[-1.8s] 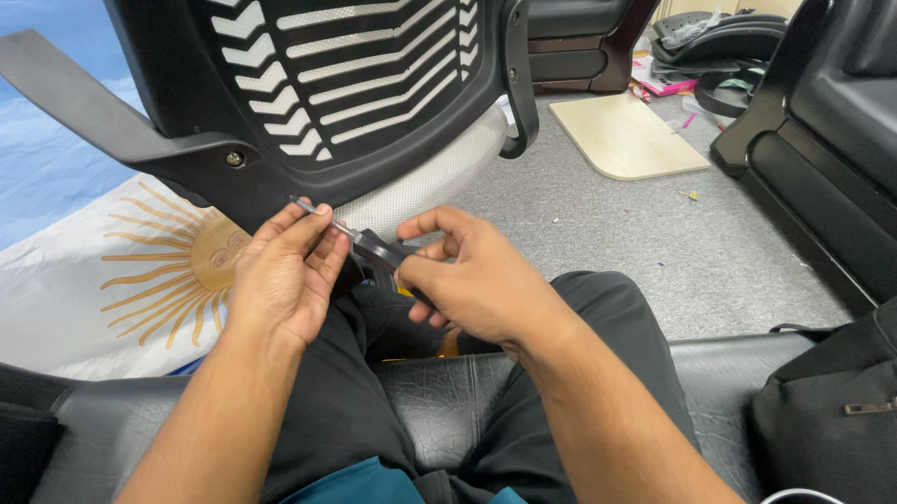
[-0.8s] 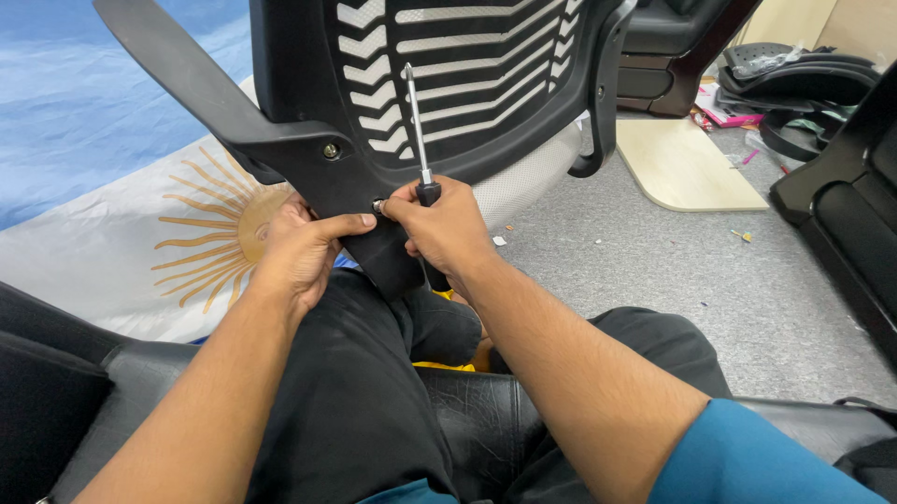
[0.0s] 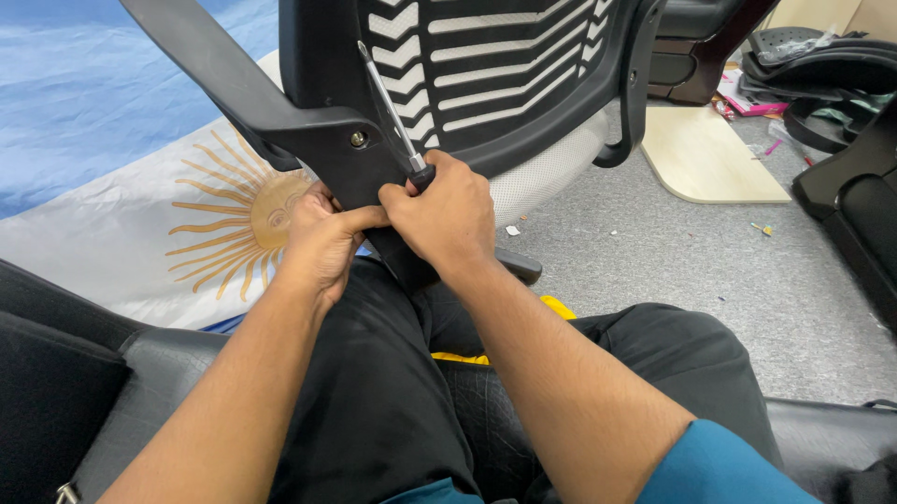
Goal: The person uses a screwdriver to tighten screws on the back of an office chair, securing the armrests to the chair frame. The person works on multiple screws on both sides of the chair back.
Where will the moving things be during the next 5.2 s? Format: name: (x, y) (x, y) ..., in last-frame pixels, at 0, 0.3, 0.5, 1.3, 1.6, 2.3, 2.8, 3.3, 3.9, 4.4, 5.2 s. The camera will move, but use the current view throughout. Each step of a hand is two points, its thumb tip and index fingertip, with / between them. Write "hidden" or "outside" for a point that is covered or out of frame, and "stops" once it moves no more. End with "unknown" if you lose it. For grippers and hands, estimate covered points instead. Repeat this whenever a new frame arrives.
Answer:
black-handled screwdriver: (421, 175) (430, 191) (429, 201) (414, 187) (420, 189) (430, 191) (428, 184) (452, 168) (414, 148) (416, 143) (408, 148)
silver screw: (359, 139) (359, 139) (359, 139) (359, 139) (359, 139) (359, 139) (359, 139) (359, 139) (361, 137) (364, 136) (408, 266)
left hand: (391, 214)/(372, 174) (392, 211)/(373, 178) (393, 212)/(372, 179) (384, 207)/(370, 178) (383, 205)/(366, 177) (388, 208)/(370, 176) (375, 196)/(341, 156) (347, 140)/(308, 118) (351, 151)/(327, 121) (297, 90)/(317, 112) (317, 76)/(300, 100)
right hand: (397, 189)/(415, 197) (405, 200)/(419, 197) (403, 197)/(415, 189) (396, 197)/(422, 193) (396, 196)/(417, 192) (401, 189)/(429, 209) (404, 183)/(418, 190) (415, 167)/(399, 173) (366, 143)/(381, 139) (367, 133)/(381, 120) (373, 142)/(377, 126)

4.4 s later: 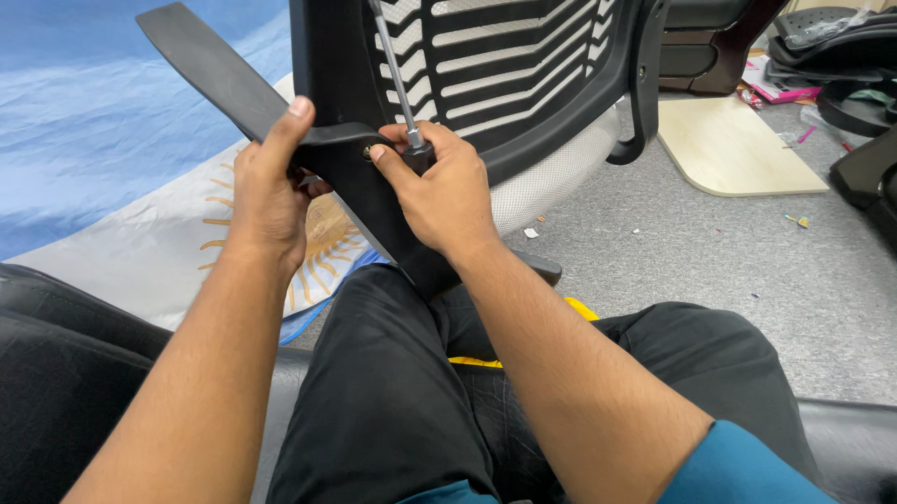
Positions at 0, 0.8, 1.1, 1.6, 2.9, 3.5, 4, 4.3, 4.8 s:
black-handled screwdriver: (419, 154) (412, 159) (443, 161) (509, 205) (632, 253) (611, 240) (504, 210) (398, 202) (244, 259)
black and white mesh office chair: (505, 106) (489, 101) (485, 104) (494, 116) (483, 109) stops
silver screw: (369, 151) (417, 273) (417, 273) (417, 273) (557, 420) (569, 232) (449, 212) (321, 223) (164, 302)
left hand: (305, 112)/(325, 131) (323, 98)/(309, 121) (326, 95)/(310, 104) (343, 137)/(318, 145) (549, 427)/(554, 411) (556, 232)/(566, 224) (444, 222)/(451, 205) (329, 233)/(338, 206) (161, 304)/(178, 295)
right hand: (372, 148)/(385, 134) (378, 156)/(382, 141) (401, 157)/(398, 156) (508, 188)/(478, 210) (647, 239)/(596, 247) (594, 210)/(577, 237) (458, 212)/(460, 225) (339, 219)/(358, 211) (180, 275)/(199, 283)

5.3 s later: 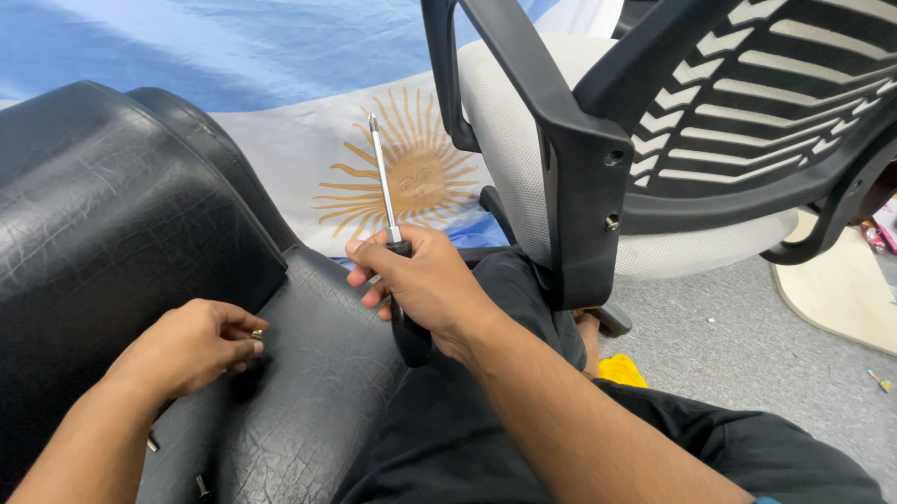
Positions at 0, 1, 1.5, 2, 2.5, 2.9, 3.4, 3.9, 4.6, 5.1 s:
black-handled screwdriver: (398, 249) (408, 255) (451, 241) (664, 267) (637, 248) (646, 257) (658, 271) (584, 257) (339, 277) (295, 304)
silver screw: (611, 223) (611, 223) (611, 223) (611, 223) (596, 231) (599, 236) (605, 239) (515, 254) (291, 297) hidden
left hand: (256, 348)/(258, 331) (243, 351)/(246, 339) (293, 309)/(285, 278) (522, 255)/(510, 212) (584, 244)/(567, 208) (580, 247)/(567, 208) (587, 261)/(593, 220) (510, 267)/(515, 248) (280, 301)/(284, 289) (225, 336)/(216, 334)
right hand: (353, 246)/(358, 261) (360, 248)/(368, 265) (444, 261)/(421, 224) (616, 244)/(619, 245) (594, 244)/(604, 237) (598, 248)/(599, 255) (628, 243)/(619, 242) (537, 255)/(529, 245) (295, 303)/(302, 298) (258, 322)/(257, 312)

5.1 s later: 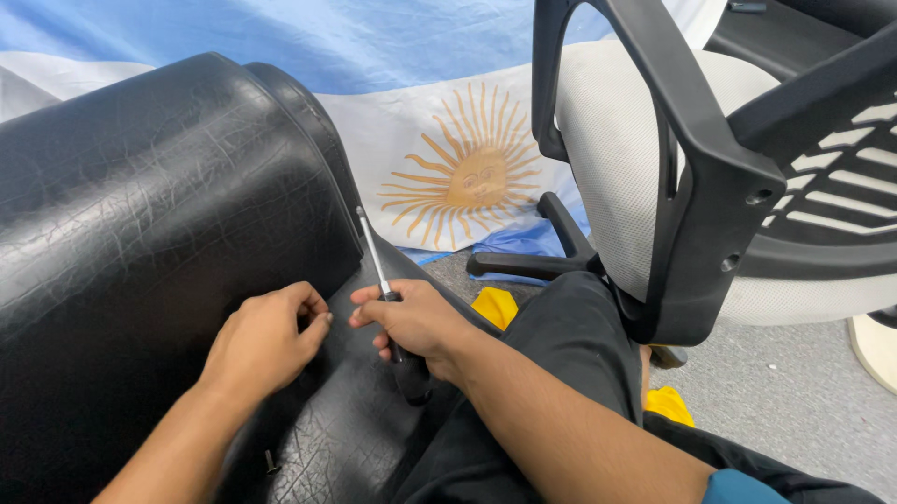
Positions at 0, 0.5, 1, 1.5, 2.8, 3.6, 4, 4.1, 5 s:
black-handled screwdriver: (391, 301) (417, 287) (534, 267) (884, 322) outside outside outside outside outside
black and white mesh office chair: (799, 210) (799, 210) (799, 210) (848, 227) (717, 185) (716, 177) (795, 199) (795, 199) (771, 158)
left hand: (326, 322)/(317, 318) (329, 334)/(317, 326) (457, 310)/(447, 284) (709, 317)/(657, 255) (577, 224)/(537, 175) (556, 205)/(511, 169) (837, 266)/(817, 230) (882, 305)/(866, 282) (847, 282)/(818, 284)
right hand: (358, 314)/(355, 303) (407, 304)/(400, 271) (526, 283)/(506, 252) outside/(841, 296) outside outside outside outside outside

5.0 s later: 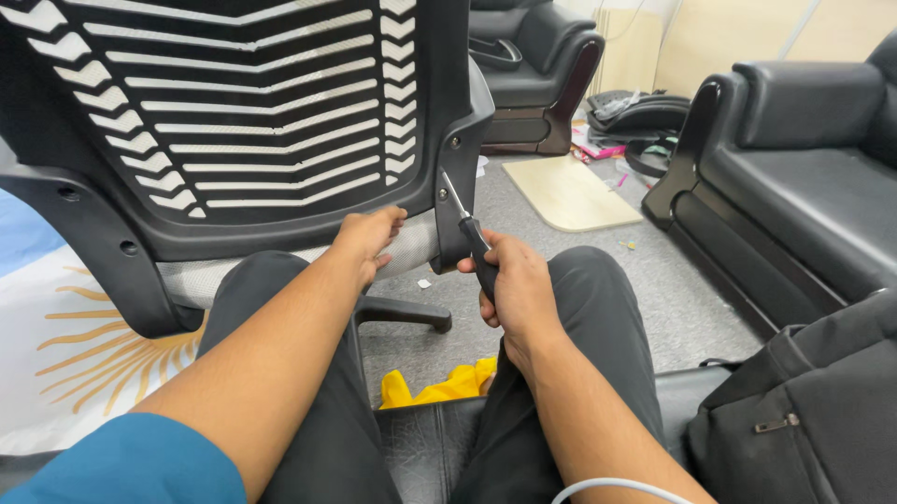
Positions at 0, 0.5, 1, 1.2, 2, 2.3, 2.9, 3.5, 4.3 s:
black-handled screwdriver: (469, 228) (470, 231) (466, 240) (464, 242) (459, 243) (461, 246) (458, 246) (460, 237) (456, 229)
left hand: (403, 212)/(403, 220) (372, 217)/(368, 228) (377, 226)/(370, 236) (401, 217)/(399, 227) (388, 210)/(388, 210) (391, 212)/(388, 219) (388, 213)/(388, 208) (380, 210)/(381, 213) (377, 212)/(383, 211)
right hand: (500, 253)/(474, 231) (495, 246)/(473, 235) (487, 254)/(472, 244) (485, 254)/(469, 246) (474, 262)/(465, 250) (478, 262)/(465, 249) (470, 264)/(463, 252) (479, 239)/(461, 251) (460, 228)/(463, 245)

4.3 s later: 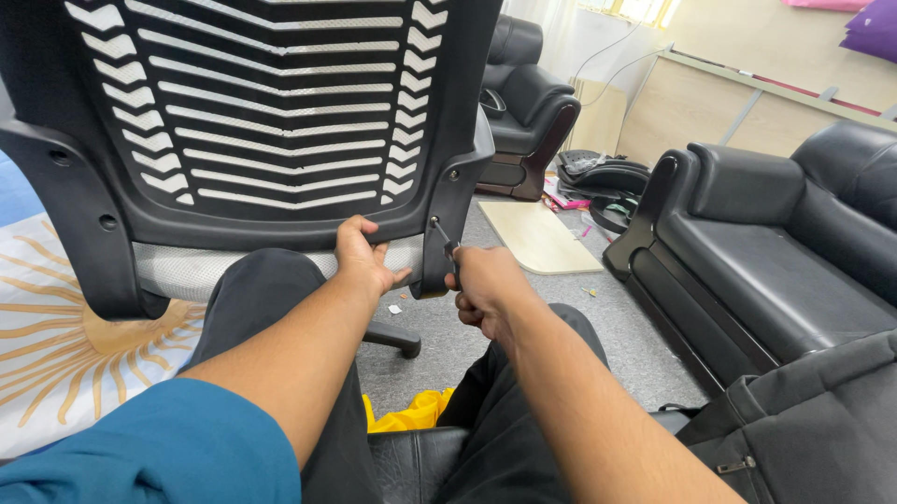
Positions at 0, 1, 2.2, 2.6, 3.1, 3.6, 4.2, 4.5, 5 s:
black-handled screwdriver: (453, 251) (458, 253) (452, 247) (449, 252) (435, 251) (403, 255) (346, 279) (319, 284) (294, 284)
black and white mesh office chair: (292, 169) (289, 170) (291, 170) (291, 169) (291, 170) (283, 171) (255, 173) (235, 168) (237, 162)
silver screw: (435, 221) (434, 219) (434, 219) (433, 221) (432, 219) (423, 226) (403, 250) (382, 251) (372, 250)
left hand: (374, 224)/(375, 224) (365, 219)/(374, 223) (366, 217)/(374, 222) (364, 217)/(375, 223) (365, 218)/(377, 221) (354, 212)/(373, 220) (323, 221)/(356, 262) (325, 220)/(331, 247) (312, 223)/(335, 267)
right hand: (457, 250)/(458, 266) (480, 249)/(457, 266) (469, 247)/(454, 264) (463, 256)/(440, 255) (441, 243)/(422, 251) (415, 238)/(392, 254) (361, 261)/(339, 279) (335, 267)/(314, 289) (312, 268)/(291, 287)

